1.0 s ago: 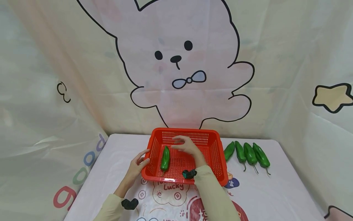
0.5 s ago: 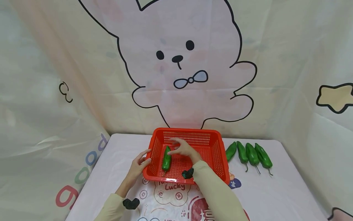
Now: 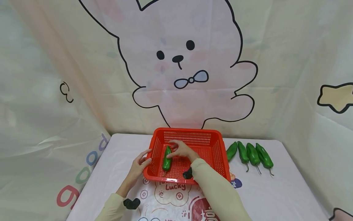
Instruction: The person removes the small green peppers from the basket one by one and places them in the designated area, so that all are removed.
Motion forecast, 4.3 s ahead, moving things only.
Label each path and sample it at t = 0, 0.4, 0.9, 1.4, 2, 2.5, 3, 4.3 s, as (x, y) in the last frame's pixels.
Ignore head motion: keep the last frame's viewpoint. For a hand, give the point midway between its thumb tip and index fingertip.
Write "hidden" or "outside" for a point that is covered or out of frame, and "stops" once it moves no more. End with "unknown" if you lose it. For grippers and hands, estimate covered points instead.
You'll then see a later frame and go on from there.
small green pepper: (167, 160) (168, 160) (168, 160) (166, 156) (168, 151) (172, 145) (178, 138) (205, 137)
right hand: (170, 150) (169, 151) (170, 152) (169, 146) (171, 141) (174, 135) (181, 128) (207, 128)

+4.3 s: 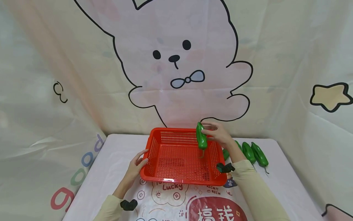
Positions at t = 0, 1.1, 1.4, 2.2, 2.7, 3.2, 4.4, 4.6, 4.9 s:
small green pepper: (201, 137) (226, 142) (234, 145) (253, 155) (264, 156) (269, 155) (272, 160) stops
right hand: (204, 128) (230, 132) (238, 135) (258, 146) (268, 148) (272, 148) (274, 152) stops

